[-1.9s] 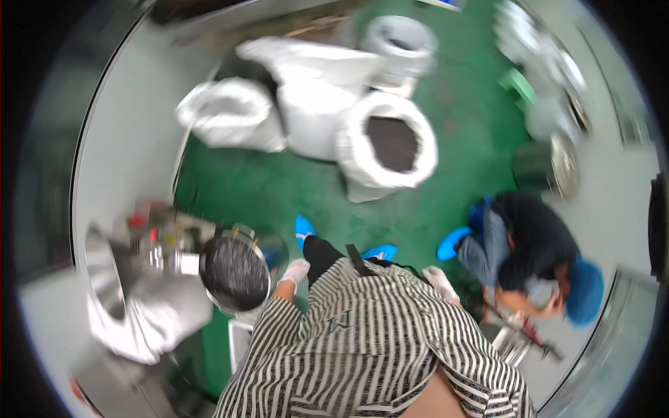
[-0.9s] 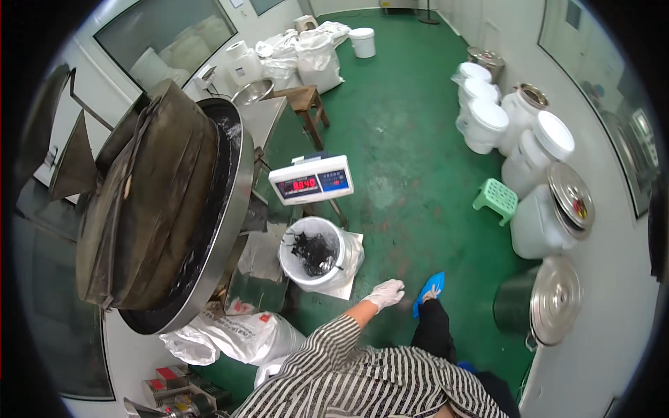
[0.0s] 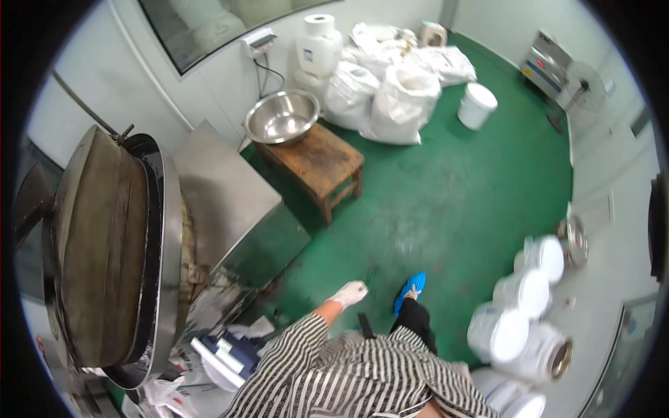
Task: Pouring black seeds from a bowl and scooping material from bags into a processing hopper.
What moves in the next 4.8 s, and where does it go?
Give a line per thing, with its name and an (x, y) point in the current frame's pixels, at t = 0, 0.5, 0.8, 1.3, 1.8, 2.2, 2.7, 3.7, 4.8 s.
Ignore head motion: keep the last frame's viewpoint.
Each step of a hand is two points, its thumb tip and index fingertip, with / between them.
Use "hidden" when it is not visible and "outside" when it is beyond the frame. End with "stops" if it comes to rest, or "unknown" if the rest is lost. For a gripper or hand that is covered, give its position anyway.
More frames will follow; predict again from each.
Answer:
left hand: (361, 293)/(359, 293) (357, 279)/(356, 280) (353, 209)/(346, 212) (344, 176)/(338, 188) (358, 183)/(350, 191) (334, 158)/(323, 166) (380, 180)/(376, 187) (441, 323)/(441, 325) outside
right hand: (449, 363)/(453, 360) (422, 150)/(424, 138) (363, 95)/(357, 81) (263, 55)/(256, 45) (266, 59)/(258, 49) (346, 76)/(336, 70) (390, 109)/(387, 111) (362, 300)/(359, 297) outside/(293, 417)

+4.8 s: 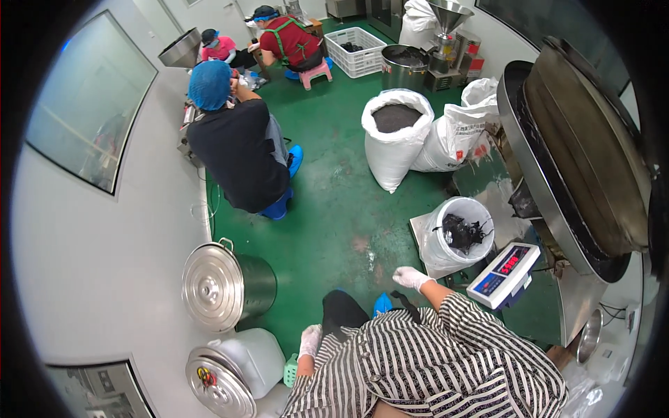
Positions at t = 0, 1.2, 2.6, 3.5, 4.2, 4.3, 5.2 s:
white sack of black seeds: (396, 134) (396, 134) (396, 134) (396, 134) (396, 134) (396, 134) (384, 155)
left hand: (320, 325)/(323, 328) (301, 143)/(301, 148) (369, 68)/(367, 71) (460, 79)/(456, 84) (485, 91)/(483, 95) (484, 89)/(483, 92) (408, 93)/(410, 100)
right hand: (393, 279)/(396, 276) (379, 156)/(379, 164) (421, 101)/(419, 106) (431, 103)/(435, 113) (469, 89)/(470, 93) (465, 83)/(469, 87) (375, 145)/(365, 155)

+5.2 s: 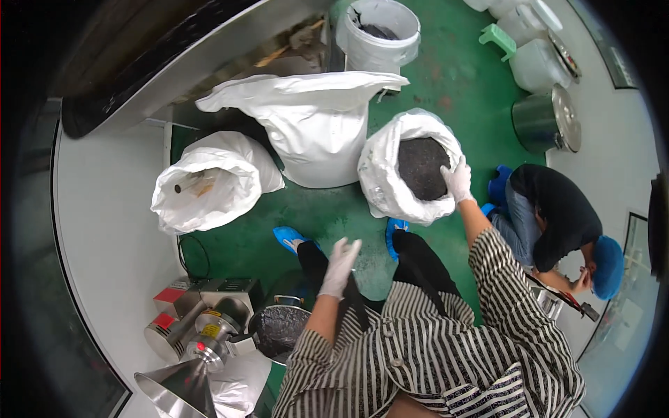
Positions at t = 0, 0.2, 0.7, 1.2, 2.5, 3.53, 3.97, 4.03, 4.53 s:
white sack of black seeds: (413, 167) (402, 172) (403, 168) (402, 171) (356, 267) (303, 287) (261, 239) (253, 238) (250, 271)
left hand: (356, 240)/(343, 237) (396, 211)/(367, 207) (390, 208)/(381, 208) (395, 207)/(390, 202) (343, 316)/(344, 310) (330, 328)/(330, 323) (285, 286)/(285, 279) (297, 293)/(298, 287) (294, 294)/(294, 287)
right hand: (442, 166)/(461, 155) (440, 154)/(454, 149) (444, 159)/(451, 150) (435, 156)/(435, 156) (409, 238)/(413, 234) (333, 229)/(337, 222) (269, 173)/(265, 167) (265, 193)/(264, 184) (235, 207)/(223, 189)

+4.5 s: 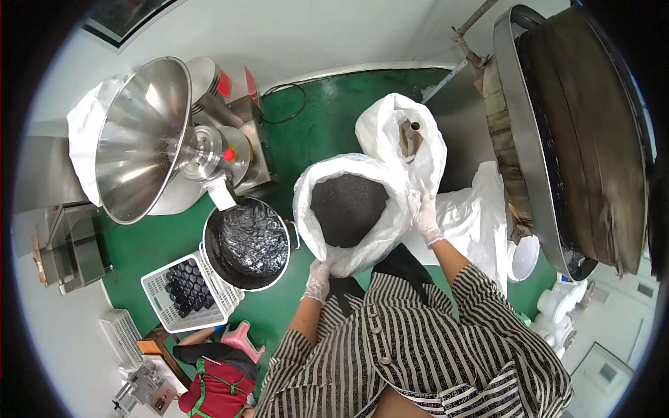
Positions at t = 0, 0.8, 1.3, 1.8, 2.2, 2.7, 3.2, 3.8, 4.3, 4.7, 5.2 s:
white plastic-lined sack of tan seeds: (406, 141) (395, 145) (396, 151) (395, 141) (396, 141) (406, 144) (400, 145) (400, 135) (394, 140) (392, 133) (396, 143)
metal scoop with tube handle: (411, 134) (418, 158) (421, 172) (407, 168) (396, 157) (397, 159) hidden hidden (385, 132) stops
left hand: (334, 258)/(334, 252) (390, 165)/(368, 143) (345, 127)/(346, 121) (379, 132)/(371, 119) (362, 135)/(358, 125) (368, 137)/(364, 137) (366, 132)/(367, 132) (351, 113)/(355, 115) (333, 108)/(327, 108) (363, 144)/(345, 148) (362, 159)/(358, 164)
right hand: (410, 194)/(422, 180) (399, 163)/(399, 160) (416, 164)/(415, 167) (420, 199)/(426, 181) (411, 196)/(419, 175) (388, 155)/(398, 149) (399, 137)/(404, 128) (440, 139)/(439, 136) (429, 97)/(438, 108) (459, 130)/(462, 127) (418, 176)/(416, 177)

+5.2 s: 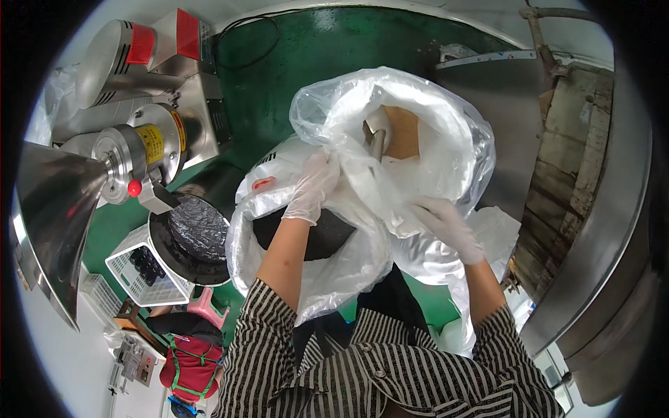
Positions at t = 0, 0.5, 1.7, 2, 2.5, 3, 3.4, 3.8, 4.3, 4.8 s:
white plastic-lined sack of tan seeds: (397, 148) (407, 147) (412, 123) (406, 121) (382, 116) (398, 123) (392, 130) (402, 127) (399, 123) (412, 120)
left hand: (339, 158)/(332, 161) (366, 148)/(378, 141) (395, 77)/(397, 81) (397, 66)/(394, 58) (334, 146)/(324, 146) (376, 122)/(362, 114) (346, 95)/(356, 96) (345, 102)/(353, 101) (379, 88)/(391, 65) (395, 47)/(395, 45)
right hand: (416, 214)/(412, 209) (457, 214)/(455, 212) (460, 129)/(486, 119) (417, 94)/(426, 72) (428, 72)/(417, 73) (437, 75)/(441, 72) (410, 175)/(412, 165) (451, 161)/(475, 153) (457, 120)/(448, 118) (430, 178)/(430, 174)

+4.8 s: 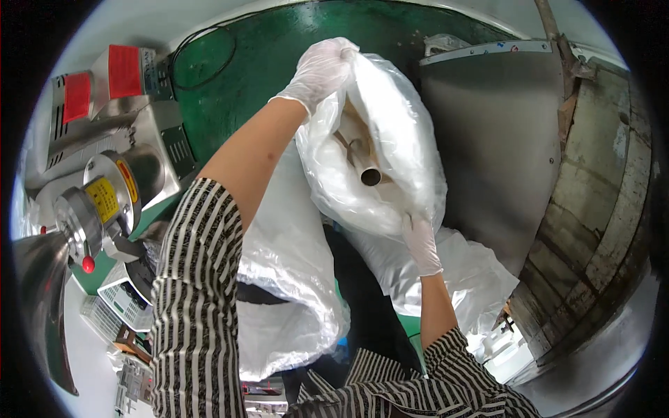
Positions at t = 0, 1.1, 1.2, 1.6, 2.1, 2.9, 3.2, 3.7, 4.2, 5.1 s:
white sack of black seeds: (282, 277) (282, 277) (282, 277) (282, 277) (282, 277) (282, 277) (282, 277) (282, 277) (282, 277) (240, 301)
white plastic-lined sack of tan seeds: (373, 146) (360, 146) (350, 152) (381, 168) (374, 163) (414, 170) (398, 178) (388, 174) stops
metal scoop with tube handle: (360, 153) (373, 129) (359, 146) (369, 160) (380, 177) (388, 211) (387, 206) (382, 213) (397, 227) (282, 332)
left hand: (342, 54)/(344, 50) (308, 162)/(319, 157) (311, 170)/(319, 165) (386, 228)/(391, 225) (335, 200)/(346, 200) (376, 151)/(400, 118) (425, 94)/(429, 82) (335, 217)/(314, 177) (300, 250)/(286, 224) (258, 321)/(251, 312)
right hand: (402, 211)/(404, 205) (385, 153)/(399, 125) (380, 168)/(392, 139) (423, 194)/(445, 181) (363, 179)/(362, 182) (380, 232)/(387, 245) (381, 240)/(386, 252) (391, 253)/(392, 260) (408, 262)/(404, 262) (337, 315)/(343, 320)

